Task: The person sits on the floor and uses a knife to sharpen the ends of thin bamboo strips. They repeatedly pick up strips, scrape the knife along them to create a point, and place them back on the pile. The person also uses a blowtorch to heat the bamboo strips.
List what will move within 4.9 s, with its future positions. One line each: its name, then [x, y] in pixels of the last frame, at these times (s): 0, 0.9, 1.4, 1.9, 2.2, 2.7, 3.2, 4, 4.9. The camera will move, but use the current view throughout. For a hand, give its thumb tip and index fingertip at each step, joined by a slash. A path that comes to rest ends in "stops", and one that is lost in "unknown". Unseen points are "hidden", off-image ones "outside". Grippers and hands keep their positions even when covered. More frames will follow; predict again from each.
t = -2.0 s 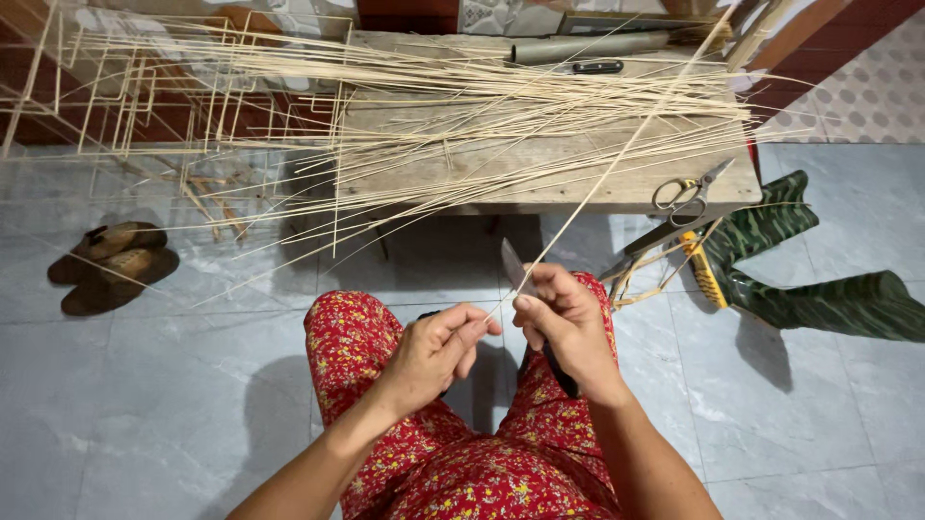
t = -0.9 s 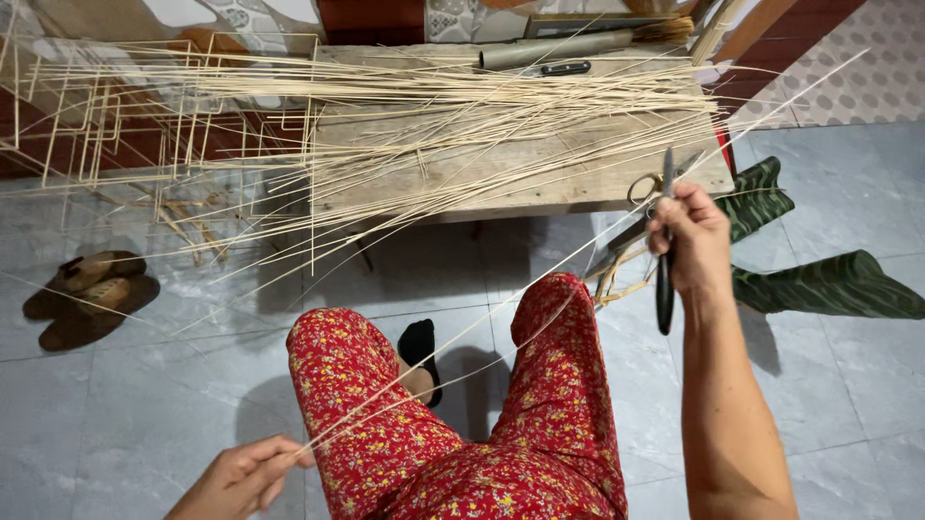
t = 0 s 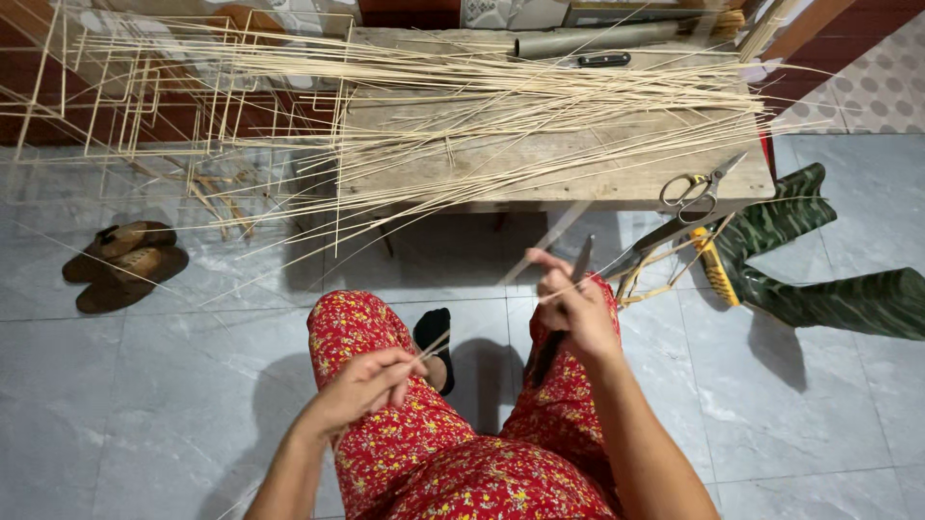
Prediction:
black-handled knife with long blade: [564, 311] [826, 413] [767, 381] [664, 314] [541, 363] [531, 351] [603, 320] [593, 327] [509, 353]
thin bamboo strip: [556, 293] [791, 374] [635, 359] [645, 256] [549, 261] [526, 289] [534, 294] [684, 201] [504, 291]
left hand: [405, 368]/[422, 374] [247, 264]/[265, 263] [516, 262]/[522, 257] [482, 332]/[497, 327] [462, 324]/[470, 326] [468, 339]/[468, 335] [393, 384]/[401, 373] [423, 341]/[430, 334] [441, 329]/[442, 319]
right hand: [555, 274]/[536, 261] [895, 383]/[871, 371] [807, 344]/[783, 340] [708, 258]/[677, 247] [522, 319]/[506, 285] [509, 327]/[501, 306] [598, 266]/[595, 253] [589, 274]/[578, 250] [488, 320]/[474, 294]

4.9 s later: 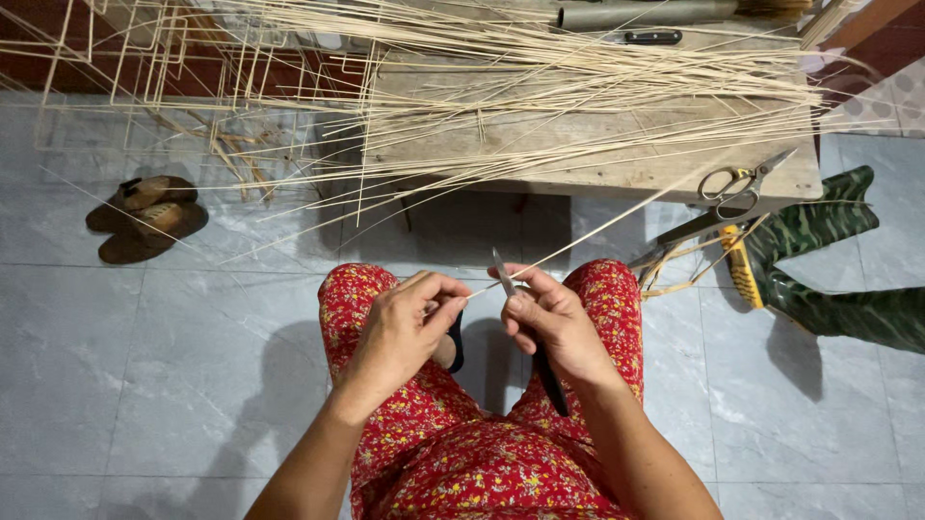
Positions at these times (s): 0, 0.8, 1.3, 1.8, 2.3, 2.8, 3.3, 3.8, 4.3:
black-handled knife with long blade: [528, 332] [545, 325] [522, 338] [560, 313] [521, 337] [551, 314] [519, 340] [525, 330] [582, 300]
thin bamboo strip: [528, 269] [533, 276] [537, 270] [533, 280] [530, 271] [529, 279] [529, 274] [521, 275] [518, 296]
left hand: [462, 302]/[463, 293] [470, 325]/[475, 322] [480, 314]/[486, 309] [449, 338]/[460, 336] [484, 303]/[485, 305] [466, 327]/[469, 328] [477, 317]/[474, 320] [473, 323]/[470, 326] [438, 346]/[446, 346]
right hand: [509, 298]/[496, 270] [533, 287]/[524, 281] [506, 308]/[499, 293] [550, 276]/[537, 271] [503, 308]/[496, 287] [536, 275]/[528, 273] [500, 309]/[496, 299] [508, 299]/[503, 294] [573, 259]/[569, 258]

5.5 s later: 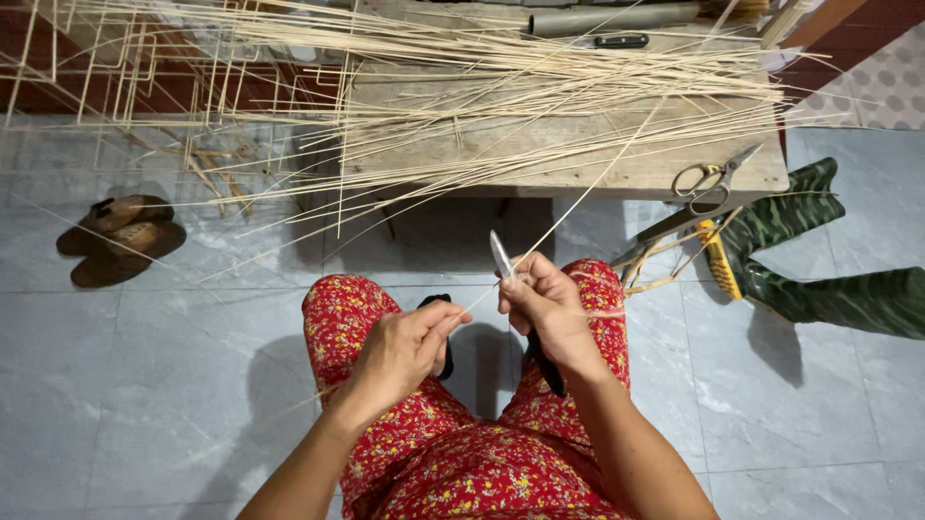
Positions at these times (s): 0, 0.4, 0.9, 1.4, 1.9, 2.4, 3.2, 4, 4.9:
black-handled knife with long blade: [525, 312] [566, 296] [607, 285] [564, 289] [592, 285] [657, 288] [654, 339] [734, 298] [743, 338]
thin bamboo strip: [477, 302] [459, 319] [429, 327] [474, 308] [475, 306] [434, 334] [406, 319] [401, 315] [329, 297]
left hand: [453, 321]/[463, 323] [400, 353]/[414, 344] [351, 371]/[366, 360] [388, 346]/[403, 324] [439, 327]/[451, 333] [385, 353]/[398, 356] [371, 341]/[382, 345] [334, 357]/[348, 352] [262, 359]/[278, 351]
right hand: [506, 279]/[508, 281] [552, 255]/[552, 259] [601, 236]/[600, 241] [552, 250]/[554, 249] [579, 245]/[579, 243] [665, 237]/[665, 241] [660, 297]/[645, 278] [754, 242]/[757, 234] [755, 280]/[750, 283]

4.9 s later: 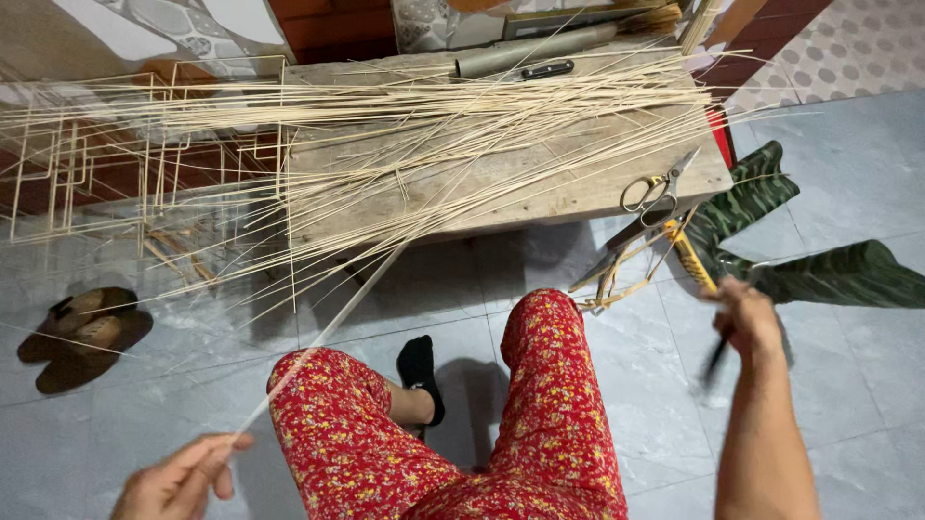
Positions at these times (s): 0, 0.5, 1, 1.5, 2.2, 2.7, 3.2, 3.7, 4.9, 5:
black-handled knife with long blade: [726, 339] [597, 286] [690, 237] [605, 279] [524, 140] [505, 140] stops
thin bamboo strip: [296, 368] [546, 233] [481, 210] hidden hidden hidden hidden hidden hidden hidden
left hand: [230, 448]/[248, 436] [518, 245]/[519, 241] [438, 206]/[438, 202] [476, 245]/[463, 216] [437, 193]/[432, 174] [427, 216]/[429, 200] [462, 344]/[459, 325] [431, 331]/[426, 312] [461, 301]/[466, 299] [457, 299]/[462, 297]
right hand: [725, 282]/[722, 286] [610, 243]/[583, 232] [679, 168]/[664, 182] [598, 217]/[576, 227] [486, 142]/[482, 113] [506, 187]/[500, 188] [514, 302]/[508, 278] [529, 322]/[525, 309] [450, 351]/[455, 350] [449, 354]/[454, 353]

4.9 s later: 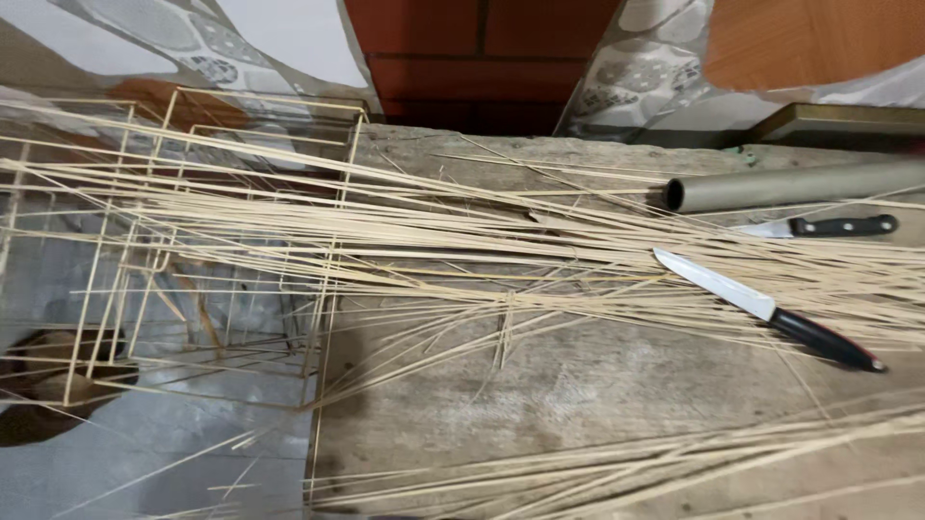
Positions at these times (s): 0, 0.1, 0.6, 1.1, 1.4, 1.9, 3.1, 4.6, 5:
left hand: [541, 518]/[548, 507] [534, 509]/[542, 499] outside outside outside outside outside outside unknown
right hand: [491, 464]/[496, 458] [488, 471]/[494, 465] outside outside outside unknown

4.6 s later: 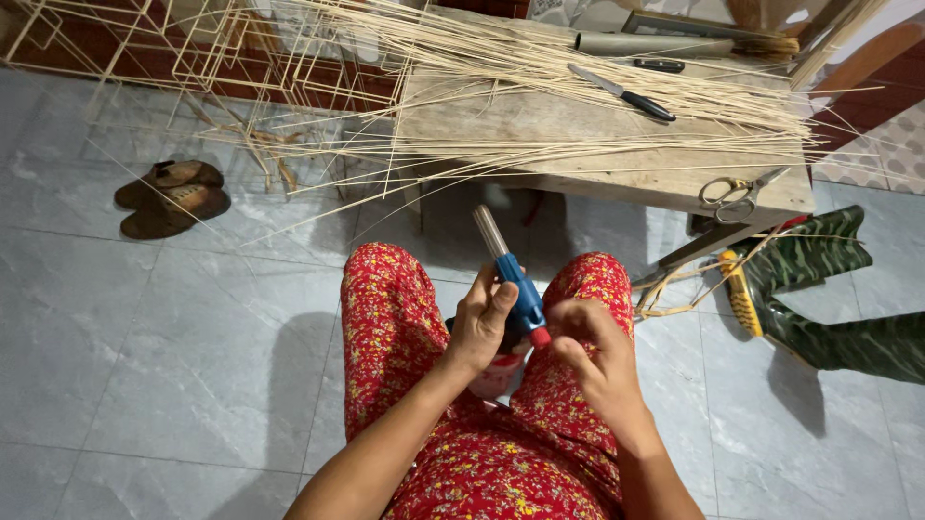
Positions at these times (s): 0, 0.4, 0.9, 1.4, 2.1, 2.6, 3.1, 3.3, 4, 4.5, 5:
blue blowtorch on red gas canister: [507, 324] [526, 337] [526, 340] [525, 343] [524, 344] [507, 323] [508, 323] [507, 323] [512, 328] [507, 316] [508, 316]
left hand: [509, 288]/[517, 270] [522, 320]/[526, 262] [520, 319]/[521, 264] [520, 324]/[522, 266] [517, 324]/[522, 268] [502, 278]/[517, 261] [502, 279]/[519, 272] [508, 286]/[518, 269] [534, 340]/[520, 278] [537, 328]/[504, 249] [539, 327]/[506, 252]
right hand: [546, 338]/[549, 316] [507, 384]/[529, 288] [498, 362]/[518, 298] [501, 364]/[517, 306] [500, 362]/[516, 311] [538, 338]/[558, 319] [527, 336]/[551, 341] [529, 336]/[551, 339] [524, 346]/[551, 345] [527, 336]/[551, 328] [534, 330]/[551, 336]

